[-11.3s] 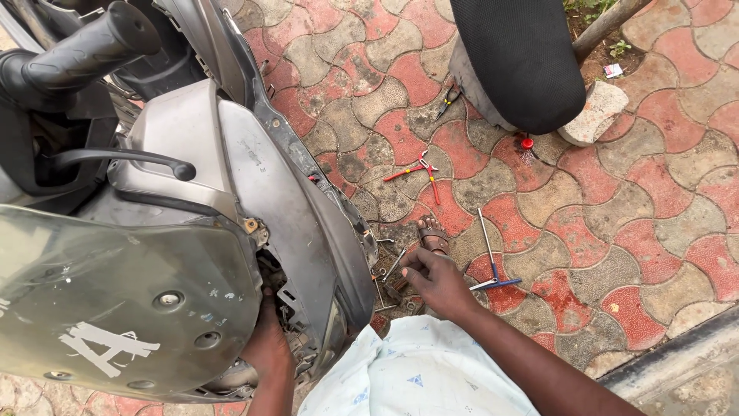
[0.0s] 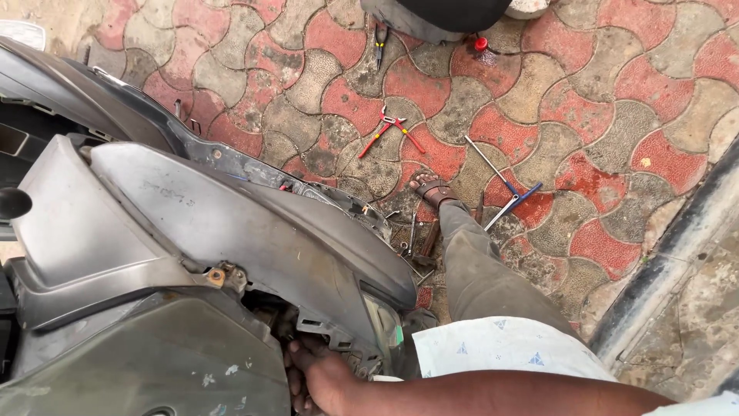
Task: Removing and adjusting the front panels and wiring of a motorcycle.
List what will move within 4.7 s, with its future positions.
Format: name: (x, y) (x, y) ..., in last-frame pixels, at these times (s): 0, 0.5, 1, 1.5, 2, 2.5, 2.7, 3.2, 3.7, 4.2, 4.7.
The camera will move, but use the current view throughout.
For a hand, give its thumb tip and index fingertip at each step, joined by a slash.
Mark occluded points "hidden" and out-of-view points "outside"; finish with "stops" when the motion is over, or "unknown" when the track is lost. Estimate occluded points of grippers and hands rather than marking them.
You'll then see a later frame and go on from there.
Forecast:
small metal spanner: hidden hidden hidden hidden (433, 410) outside hidden hidden hidden hidden hidden
green wiring connector: hidden hidden hidden hidden hidden hidden hidden (313, 365) (312, 346) (329, 374) (343, 400)
right hand: (294, 344)/(286, 358) (293, 336)/(281, 338) (286, 401)/(278, 377) outside (433, 399)/(430, 399) outside outside outside outside/(317, 384) outside/(344, 397) outside/(337, 414)

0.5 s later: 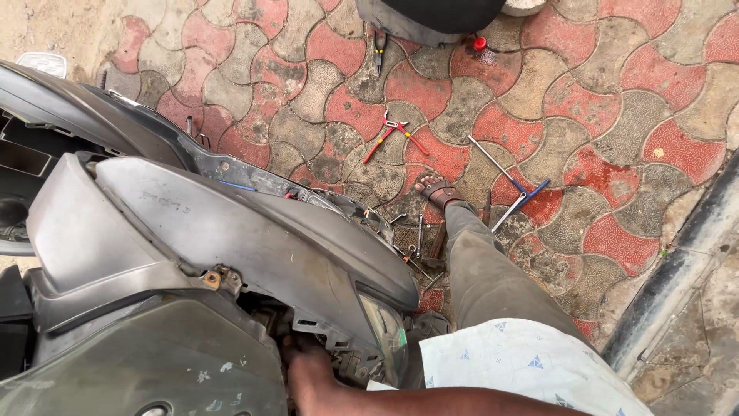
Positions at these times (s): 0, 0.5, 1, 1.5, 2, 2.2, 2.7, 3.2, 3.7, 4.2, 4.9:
small metal spanner: hidden hidden hidden (422, 401) outside hidden hidden hidden hidden hidden (320, 375)
green wiring connector: hidden hidden hidden hidden hidden hidden (302, 358) (305, 344) (322, 370) (332, 393) (314, 368)
right hand: (288, 334)/(276, 336) (277, 394)/(270, 373) outside (421, 390)/(419, 390) outside outside outside (305, 415)/(305, 376) (343, 411)/(334, 390) outside/(324, 405) (323, 386)/(326, 383)

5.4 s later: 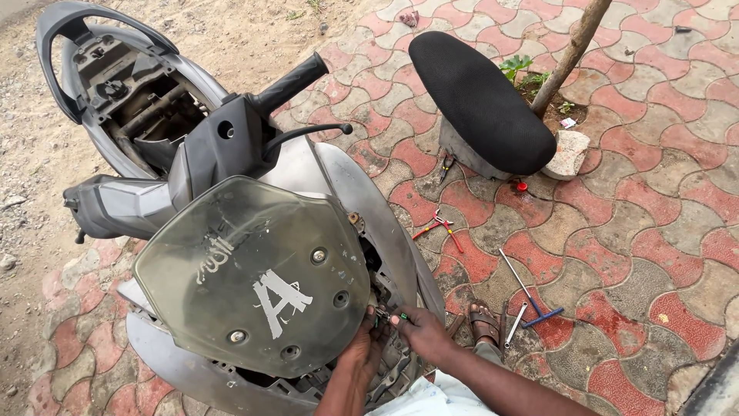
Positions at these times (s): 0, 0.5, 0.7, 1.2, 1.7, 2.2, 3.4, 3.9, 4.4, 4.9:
green wiring connector: (401, 317) (399, 312) (397, 321) (397, 319) (400, 317) (381, 329) (382, 320) (390, 311) stops
left hand: (373, 308)/(369, 305) (373, 310)/(370, 310) (371, 308)/(371, 311) (374, 311)/(374, 312) (377, 308)/(373, 308) (380, 312)/(372, 307) (386, 306)/(373, 300) (389, 304)/(377, 301) (382, 299)/(373, 299) (385, 299)/(379, 299)
right hand: (392, 319)/(392, 329) (388, 317)/(391, 312) (386, 328)/(388, 322) (385, 320)/(387, 324) (390, 323)/(391, 324) (387, 338)/(386, 327) (385, 328)/(392, 328) (387, 320)/(397, 327) stops

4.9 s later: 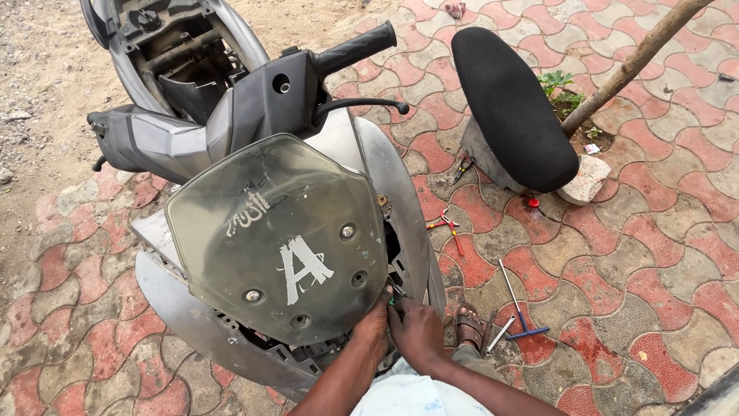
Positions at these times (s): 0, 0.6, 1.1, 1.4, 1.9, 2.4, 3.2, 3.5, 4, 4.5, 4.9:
green wiring connector: (393, 297) (385, 306) (382, 316) (384, 314) (386, 302) stops
left hand: (391, 289)/(381, 288) (384, 293)/(373, 288) (376, 292)/(375, 290) (384, 293)/(378, 291) (375, 308)/(374, 305) (398, 287)/(380, 300) (375, 300)/(374, 297) (371, 292)/(374, 285) (371, 287)/(378, 287) stops
right hand: (390, 308)/(397, 318) (390, 321)/(396, 318) (390, 316)/(390, 313) (390, 320)/(392, 323) (423, 324)/(419, 311) (535, 308)/(531, 305) (460, 321)/(453, 316) (393, 318)/(399, 308) (389, 312)/(387, 314) (397, 306)/(387, 315) (397, 306)/(390, 317)

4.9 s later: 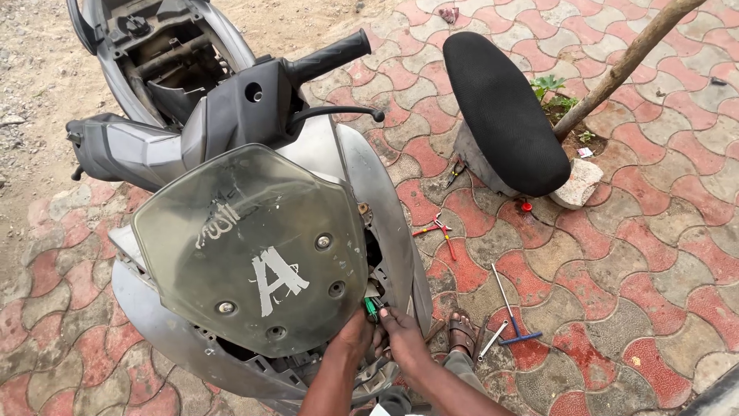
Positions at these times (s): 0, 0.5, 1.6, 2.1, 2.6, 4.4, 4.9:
small metal spanner: hidden hidden (497, 344) (505, 314) (513, 284) hidden hidden
small beige electrical module: (372, 290) (373, 298) (371, 310) (371, 315) (372, 320) (372, 320) hidden
left hand: (354, 287)/(365, 287) (361, 294)/(371, 291) (385, 316)/(365, 300) (351, 323)/(334, 325) (367, 371)/(361, 380) (411, 281)/(386, 290) (389, 243)/(378, 262)
right hand: (382, 311)/(374, 322) (381, 310)/(376, 317) (506, 333)/(506, 333) unknown

